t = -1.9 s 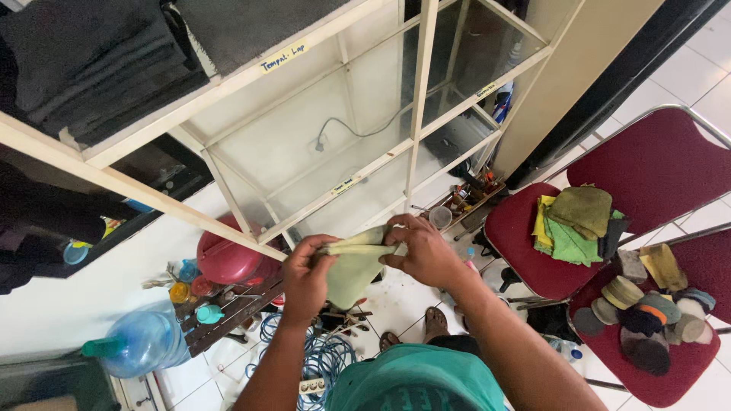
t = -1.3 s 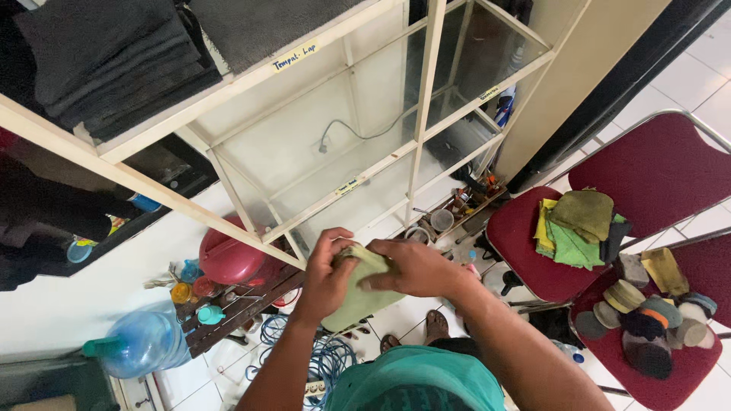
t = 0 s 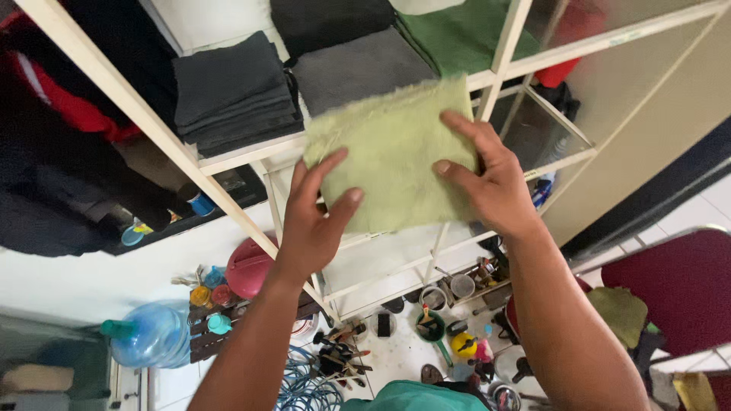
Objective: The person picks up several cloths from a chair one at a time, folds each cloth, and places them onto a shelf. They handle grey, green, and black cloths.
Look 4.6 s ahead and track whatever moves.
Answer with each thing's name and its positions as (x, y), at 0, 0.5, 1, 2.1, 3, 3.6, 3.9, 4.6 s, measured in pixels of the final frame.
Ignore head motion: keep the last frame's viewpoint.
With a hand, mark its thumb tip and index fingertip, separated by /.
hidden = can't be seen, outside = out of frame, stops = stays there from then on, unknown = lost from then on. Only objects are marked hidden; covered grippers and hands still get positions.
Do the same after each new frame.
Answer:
pale green cloth: (392, 158) (377, 49) (360, 65) (363, 49) hidden hidden hidden hidden
olive and dark grey two-sided cloth: (618, 313) (618, 313) (618, 313) (618, 313) (618, 313) (618, 313) (618, 311) (593, 321)
left hand: (348, 195)/(341, 158) (340, 85)/(316, 20) (324, 75)/(302, 33) (368, 72)/(357, 57) (498, 320)/(494, 313) (589, 327)/(593, 323) (584, 320)/(593, 314) (568, 325)/(570, 321)
right hand: (439, 161)/(444, 113) (425, 53)/outside (391, 47)/(388, 24) (380, 64)/(375, 53) (550, 340)/(559, 337) (609, 341)/(617, 339) (618, 338)/(631, 337) (570, 333)/(580, 331)

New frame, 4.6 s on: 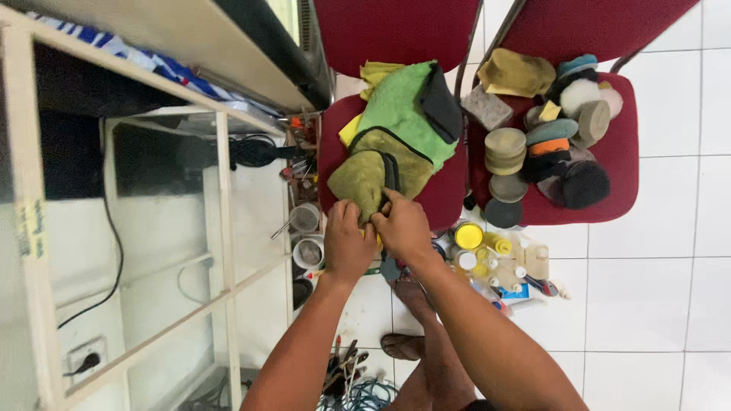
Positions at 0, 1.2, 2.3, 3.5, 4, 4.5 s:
olive and dark grey two-sided cloth: (375, 175) outside outside outside outside outside
left hand: (365, 219)/(361, 214) outside outside outside outside outside
right hand: (377, 216)/(383, 191) outside outside outside outside outside

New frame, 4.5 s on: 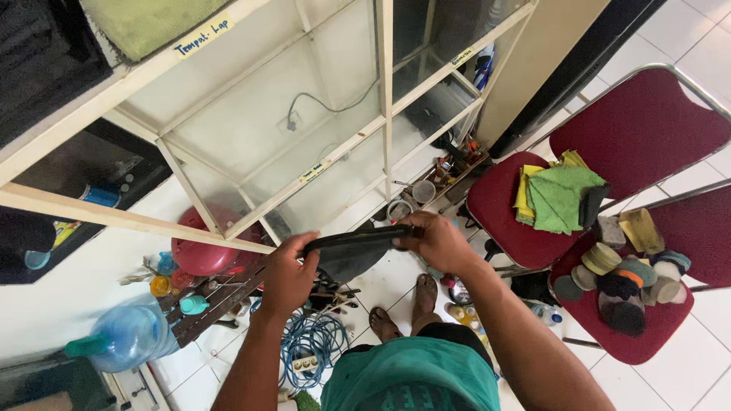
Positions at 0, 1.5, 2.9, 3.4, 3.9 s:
olive and dark grey two-sided cloth: (355, 250) (362, 245) (354, 233) (357, 240) (347, 223)
left hand: (315, 248)/(316, 232) (318, 217)/(294, 216) (361, 224)/(361, 221) (362, 242)/(350, 227) (348, 224)/(345, 221)
right hand: (396, 241)/(395, 228) (395, 232)/(393, 197) (370, 268)/(368, 234) (368, 241)/(370, 228) (345, 270)/(343, 245)

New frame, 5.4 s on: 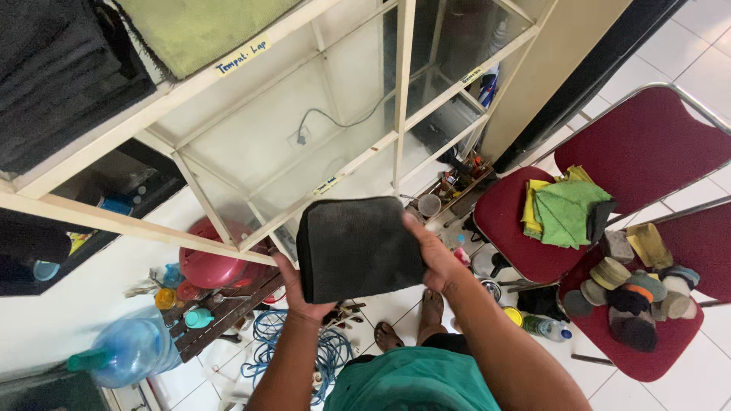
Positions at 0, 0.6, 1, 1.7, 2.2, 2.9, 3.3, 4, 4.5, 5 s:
olive and dark grey two-sided cloth: (359, 249) (355, 251) (337, 237) (229, 89) outside outside outside outside outside outside
left hand: (278, 256)/(324, 235) (336, 248)/(316, 232) (300, 226)/(279, 212) (94, 47)/(71, 45) outside outside outside outside outside outside
right hand: (401, 214)/(383, 234) (374, 224)/(381, 206) (368, 198)/(370, 175) outside outside outside outside outside outside outside

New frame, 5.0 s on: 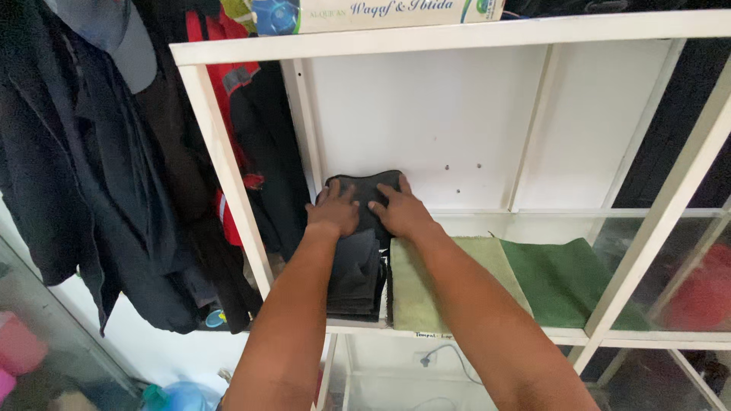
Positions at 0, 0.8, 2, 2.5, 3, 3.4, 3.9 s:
olive and dark grey two-sided cloth: (365, 202) (368, 204) (387, 235) hidden hidden hidden hidden
left hand: (357, 200)/(353, 187) (360, 222)/(356, 205) (449, 351)/(468, 324) outside outside outside outside
right hand: (372, 200)/(381, 187) (368, 226)/(370, 213) (461, 347)/(459, 318) outside outside outside outside

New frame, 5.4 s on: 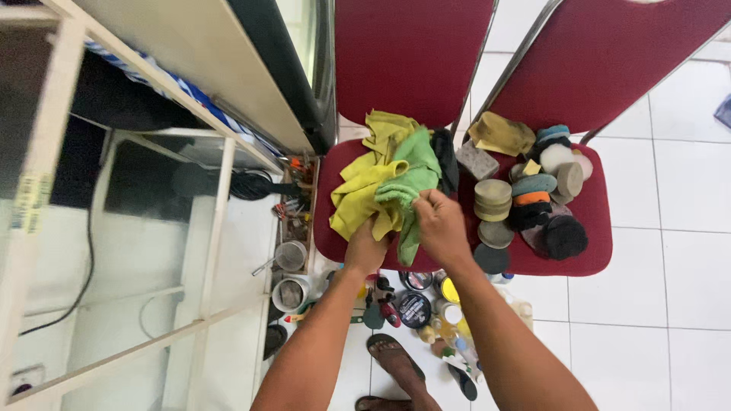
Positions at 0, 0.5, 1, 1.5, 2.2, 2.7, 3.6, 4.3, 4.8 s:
bright green cloth: (411, 185) (361, 283) outside outside outside outside outside outside outside
yellow cloth: (368, 192) (361, 224) stops
left hand: (391, 229)/(379, 211) (334, 260)/(333, 180) outside outside outside outside outside outside outside
right hand: (419, 201)/(415, 206) (365, 268)/(356, 258) outside outside outside outside outside outside outside

